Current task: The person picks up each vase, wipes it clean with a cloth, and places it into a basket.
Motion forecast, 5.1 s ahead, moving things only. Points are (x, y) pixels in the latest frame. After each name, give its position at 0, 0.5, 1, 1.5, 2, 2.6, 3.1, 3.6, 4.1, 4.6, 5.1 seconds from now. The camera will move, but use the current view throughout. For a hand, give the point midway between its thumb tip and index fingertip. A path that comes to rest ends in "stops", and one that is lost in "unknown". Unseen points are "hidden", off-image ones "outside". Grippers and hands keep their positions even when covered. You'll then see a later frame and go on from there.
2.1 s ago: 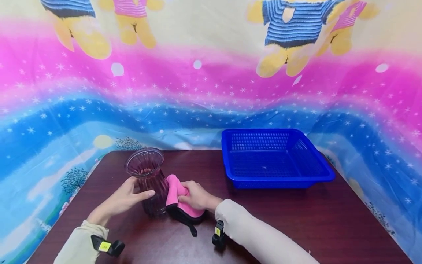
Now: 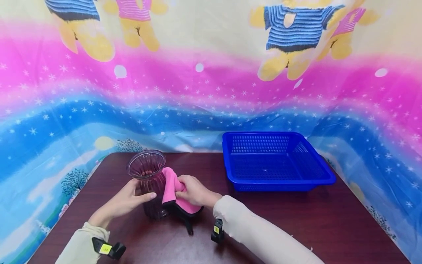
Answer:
pink cloth with black trim: (177, 194) (179, 200) (181, 203) (181, 204) (181, 203) (180, 201) (175, 189) (172, 183) (171, 184) (173, 188) (176, 194)
right hand: (177, 193) (179, 198) (182, 202) (184, 203) (182, 203) (179, 197) (173, 184) (171, 179) (171, 181) (174, 187) (178, 194)

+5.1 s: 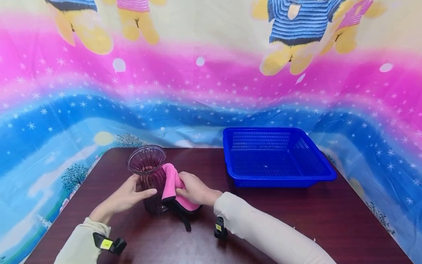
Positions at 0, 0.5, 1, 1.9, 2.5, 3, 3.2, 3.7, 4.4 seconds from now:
pink cloth with black trim: (176, 190) (179, 196) (181, 199) (181, 200) (182, 200) (178, 188) (176, 183) (173, 175) (173, 181)
right hand: (179, 190) (181, 195) (184, 198) (185, 200) (182, 198) (177, 187) (174, 180) (170, 172) (173, 178)

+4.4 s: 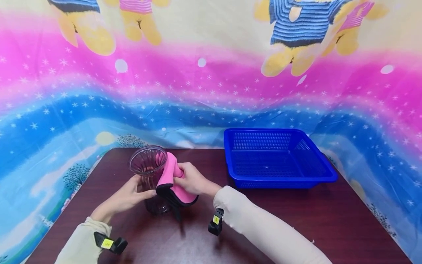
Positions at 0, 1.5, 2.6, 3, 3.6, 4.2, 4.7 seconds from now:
pink cloth with black trim: (174, 181) (183, 200) (184, 200) (184, 200) (183, 200) (178, 182) (175, 179)
right hand: (174, 179) (185, 198) (185, 199) (184, 199) (181, 194) (174, 178) (172, 176)

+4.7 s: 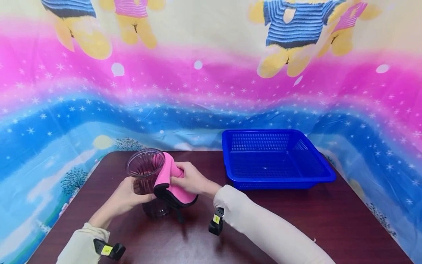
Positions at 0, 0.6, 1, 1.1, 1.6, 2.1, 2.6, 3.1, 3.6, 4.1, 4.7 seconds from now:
pink cloth with black trim: (173, 181) (174, 185) (177, 193) (178, 195) (181, 201) (182, 202) (182, 202) (179, 196) (174, 183) (172, 182) (176, 186)
right hand: (169, 178) (172, 184) (179, 193) (179, 195) (181, 200) (183, 201) (183, 201) (178, 193) (172, 181) (170, 179) (178, 184)

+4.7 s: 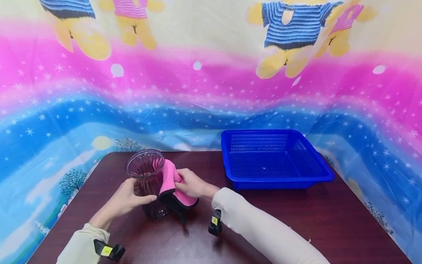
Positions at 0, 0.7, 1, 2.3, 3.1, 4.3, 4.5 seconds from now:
pink cloth with black trim: (175, 186) (180, 197) (181, 201) (183, 203) (189, 201) (205, 206) (211, 207)
right hand: (177, 185) (181, 196) (182, 199) (183, 201) (186, 195) (200, 200) (204, 201)

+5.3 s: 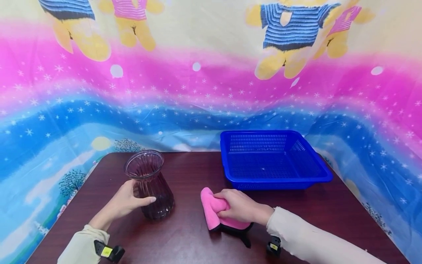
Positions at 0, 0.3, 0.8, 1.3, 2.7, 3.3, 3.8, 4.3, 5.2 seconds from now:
pink cloth with black trim: (222, 212) (226, 212) (233, 214) (243, 214) (262, 218) stops
right hand: (217, 208) (221, 208) (228, 209) (237, 209) (255, 213) (253, 220) (251, 224) (252, 224) (255, 212)

